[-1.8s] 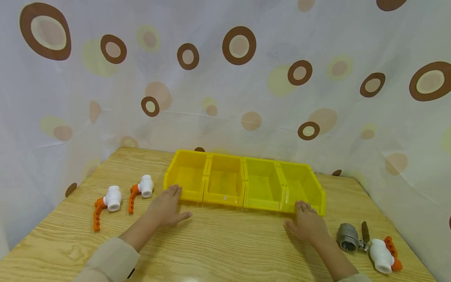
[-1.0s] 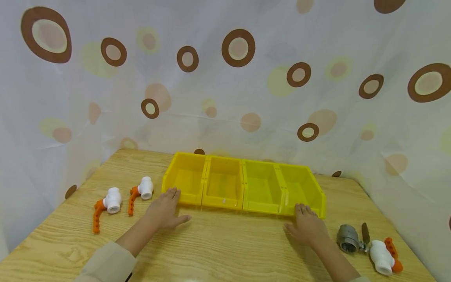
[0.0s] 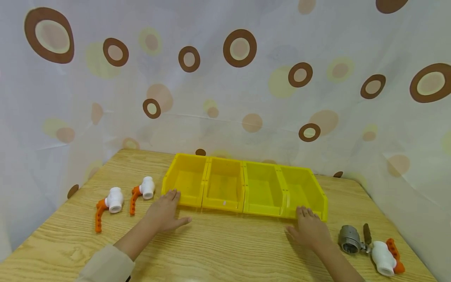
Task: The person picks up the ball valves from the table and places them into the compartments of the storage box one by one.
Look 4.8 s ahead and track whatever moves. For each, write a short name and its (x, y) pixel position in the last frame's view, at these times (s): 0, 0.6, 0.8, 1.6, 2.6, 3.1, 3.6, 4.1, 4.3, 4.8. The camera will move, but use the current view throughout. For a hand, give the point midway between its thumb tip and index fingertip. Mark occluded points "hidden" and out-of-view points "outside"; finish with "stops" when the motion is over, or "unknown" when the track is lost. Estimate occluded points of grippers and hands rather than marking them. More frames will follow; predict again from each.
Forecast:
right hand: (294, 215) (294, 216) (294, 217) (295, 218) (298, 210) (302, 203) (308, 199) stops

